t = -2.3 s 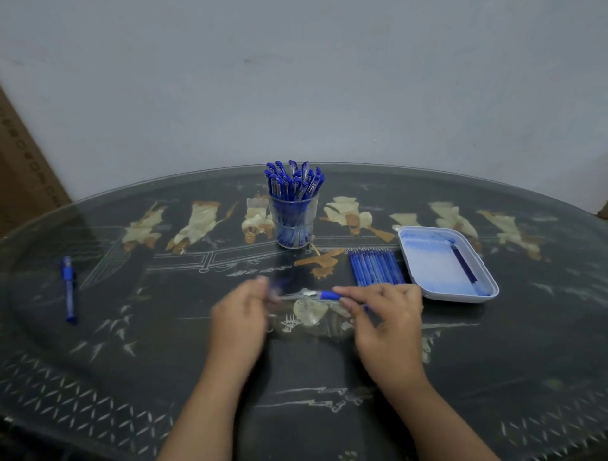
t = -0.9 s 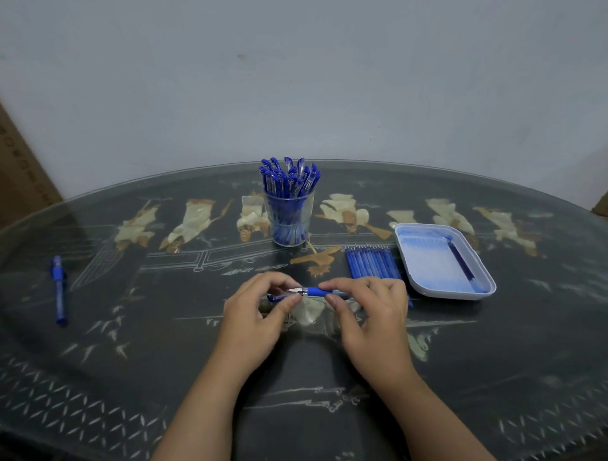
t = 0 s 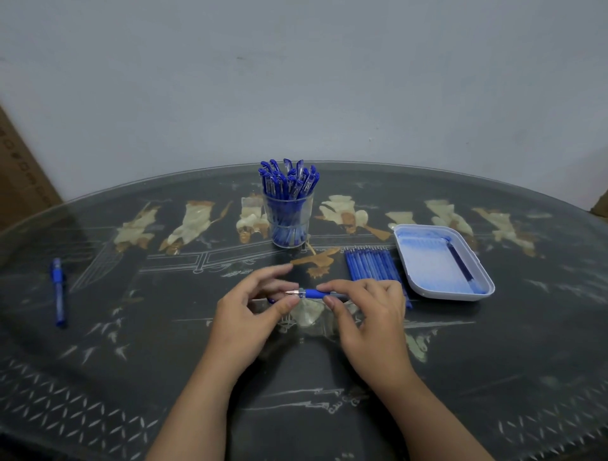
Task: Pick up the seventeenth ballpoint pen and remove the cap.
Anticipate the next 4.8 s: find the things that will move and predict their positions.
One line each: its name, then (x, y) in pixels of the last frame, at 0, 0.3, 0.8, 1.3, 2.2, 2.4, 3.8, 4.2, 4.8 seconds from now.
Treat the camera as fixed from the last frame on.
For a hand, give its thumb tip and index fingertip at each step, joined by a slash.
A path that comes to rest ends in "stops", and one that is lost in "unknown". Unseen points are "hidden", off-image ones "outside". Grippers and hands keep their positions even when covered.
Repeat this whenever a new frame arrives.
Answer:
blue ballpoint pen: (331, 295) (331, 295) (334, 292) (333, 292) (318, 293) (311, 299) (296, 293) (214, 258) (219, 260)
small silver pen tip cone: (294, 293) (292, 293) (265, 279) (261, 299) hidden hidden hidden (262, 301) (262, 301)
pale used ink cartridge: hidden hidden hidden hidden (332, 235) hidden (456, 228) (365, 261) (351, 269)
left hand: (297, 301)/(295, 279) (293, 292)/(297, 291) (266, 288)/(266, 276) (261, 307)/(265, 289) (323, 325)/(313, 295) (310, 326)/(306, 302) (292, 309)/(295, 291) (219, 272)/(210, 260) (224, 275)/(216, 264)
right hand: (328, 298)/(320, 288) (328, 298)/(320, 288) (332, 296)/(324, 286) (331, 295)/(324, 284) (320, 283)/(325, 274) (332, 269)/(332, 258) (477, 220)/(503, 201) (367, 242)/(363, 235) (351, 257)/(347, 249)

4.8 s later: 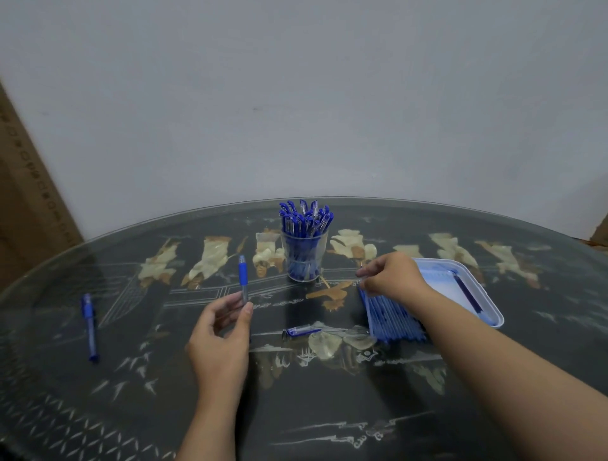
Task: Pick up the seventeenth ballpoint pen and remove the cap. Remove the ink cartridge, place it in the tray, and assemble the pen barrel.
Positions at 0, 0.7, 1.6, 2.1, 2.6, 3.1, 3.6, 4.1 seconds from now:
blue ballpoint pen: (245, 296) (248, 295) (252, 296) (297, 292) (346, 309) (348, 315) (352, 320) (356, 323)
dark blue full ink cartridge: (467, 294) (467, 294) (467, 294) (467, 288) (467, 283) (458, 289) (430, 262) (432, 266)
left hand: (249, 309)/(242, 299) (250, 310)/(244, 299) (256, 310)/(249, 299) (297, 308)/(295, 295) (346, 325)/(346, 311) (348, 333)/(349, 317) (345, 335)/(353, 319) (348, 337)/(358, 322)
right hand: (365, 290)/(361, 283) (360, 301)/(357, 284) (356, 297)/(354, 287) (429, 282)/(419, 277) (475, 300)/(465, 290) (466, 299)/(461, 282) (402, 265)/(400, 244) (409, 268)/(407, 248)

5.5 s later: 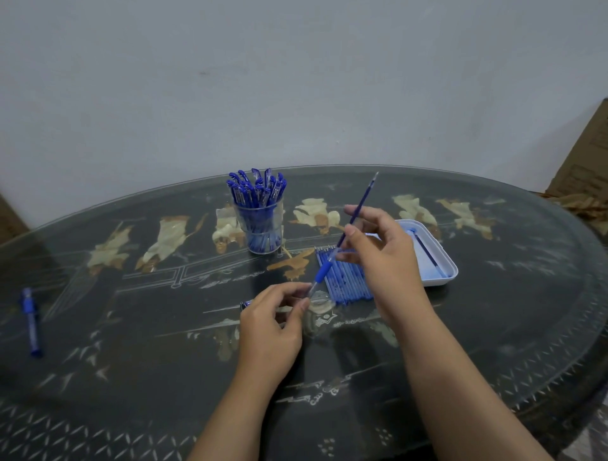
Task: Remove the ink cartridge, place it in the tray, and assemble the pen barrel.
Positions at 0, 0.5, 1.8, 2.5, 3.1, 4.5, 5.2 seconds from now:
blue ballpoint pen: (312, 290) (270, 276) (230, 294) (233, 295) (235, 293) (227, 288) (242, 290)
clear and blue pen cap: (264, 301) (264, 301) (264, 301) (264, 301) (264, 301) (264, 301) (272, 231)
dark blue full ink cartridge: (355, 214) (271, 233) hidden hidden hidden hidden hidden
left hand: (304, 305)/(312, 289) (267, 290)/(270, 275) (221, 308)/(232, 293) (225, 308)/(234, 295) (226, 309)/(236, 295) (221, 304)/(227, 280) (235, 310)/(237, 285)
right hand: (348, 230)/(343, 211) (316, 245)/(303, 239) (264, 258)/(257, 253) (251, 269)/(255, 267) (246, 271)/(263, 265) (259, 279)/(261, 255) (271, 237)/(275, 215)

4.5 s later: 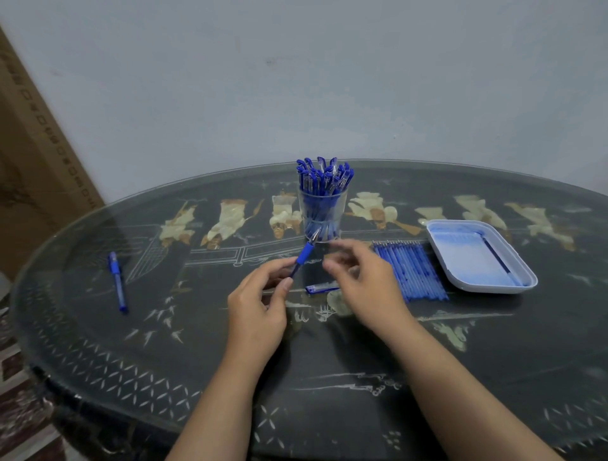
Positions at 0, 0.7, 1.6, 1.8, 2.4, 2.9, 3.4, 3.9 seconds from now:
blue ballpoint pen: (294, 271) (307, 274) (306, 270) (306, 270) (373, 179) (360, 164) (335, 187) (336, 196)
clear and blue pen cap: (322, 288) (351, 218) (323, 233) (322, 235) (404, 156) (386, 138) (344, 170) (344, 180)
left hand: (287, 285)/(298, 263) (299, 293)/(306, 268) (297, 292)/(305, 271) (297, 292)/(305, 271) (270, 282)/(262, 262) (268, 290)/(260, 273) stops
right hand: (324, 265)/(327, 242) (349, 224)/(355, 202) (320, 243)/(325, 237) (319, 244)/(325, 239) (400, 162)/(416, 143) (386, 146)/(390, 128) (351, 177)/(346, 174) (354, 184)/(350, 171)

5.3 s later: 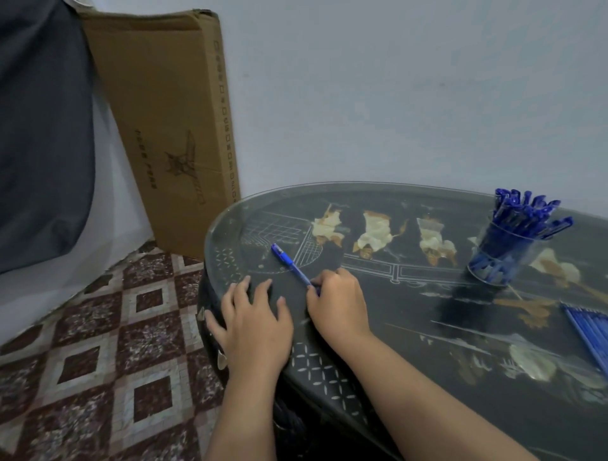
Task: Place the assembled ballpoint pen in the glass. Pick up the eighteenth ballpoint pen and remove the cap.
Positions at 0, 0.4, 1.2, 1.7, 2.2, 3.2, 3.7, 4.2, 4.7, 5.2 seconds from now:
blue ballpoint pen: (296, 271) (335, 293) (604, 377) outside outside outside outside outside outside outside
clear and blue pen cap: (280, 253) (308, 278) (568, 364) (580, 366) (542, 339) (568, 363) stops
small silver pen tip cone: hidden hidden hidden hidden (570, 356) (557, 355) (566, 350) (557, 348) (553, 343) (497, 314)
left hand: (278, 295)/(266, 277) (283, 293)/(270, 273) (528, 362)/(548, 361) (541, 366)/(569, 366) (509, 323)/(526, 349) (564, 361)/(568, 345) (580, 352)/(566, 358) (545, 352)/(559, 355) (547, 341)/(554, 360) (492, 324)/(507, 324)
right hand: (312, 284)/(315, 281) (361, 305)/(356, 302) (590, 372)/(573, 361) (596, 375)/(568, 354) outside/(590, 356) (584, 369)/(574, 351) (604, 367)/(588, 349) (601, 368)/(584, 349) (602, 367)/(586, 346) (607, 367)/(588, 347)

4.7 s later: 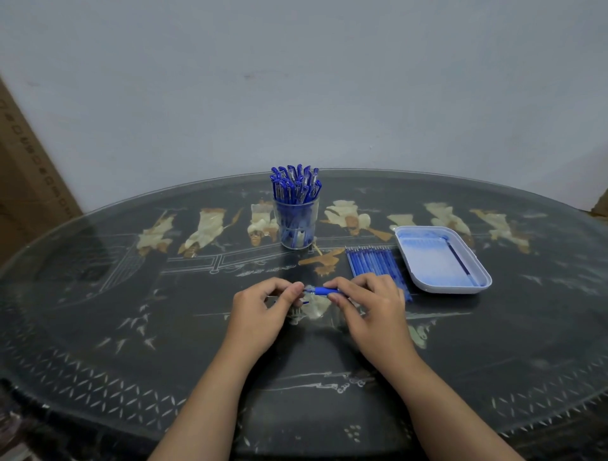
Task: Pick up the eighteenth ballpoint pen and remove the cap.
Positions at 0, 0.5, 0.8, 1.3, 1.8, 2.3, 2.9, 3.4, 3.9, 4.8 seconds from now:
blue ballpoint pen: (340, 292) (342, 289) (342, 290) (351, 281) (340, 277) (327, 291) (291, 270) (256, 256) stops
small silver pen tip cone: (301, 288) (262, 279) (262, 307) (269, 304) hidden hidden hidden (266, 305) stops
pale used ink cartridge: hidden (305, 286) (304, 287) (313, 262) (353, 225) (364, 251) (396, 190) (354, 274) stops
left hand: (300, 287)/(304, 301) (263, 287)/(268, 284) (260, 312)/(267, 313) (270, 314)/(282, 298) (328, 304)/(320, 278) (319, 313)/(327, 294) (288, 288)/(291, 272) (262, 274)/(256, 259) (260, 274)/(253, 261) (257, 274)/(252, 260)
right hand: (333, 295)/(327, 282) (336, 293)/(328, 282) (335, 294)/(328, 282) (337, 280)/(333, 269) (344, 260)/(347, 251) (371, 244)/(359, 241) (409, 179)/(425, 160) (350, 252)/(351, 253) (341, 265)/(343, 259) (345, 258)/(344, 258)

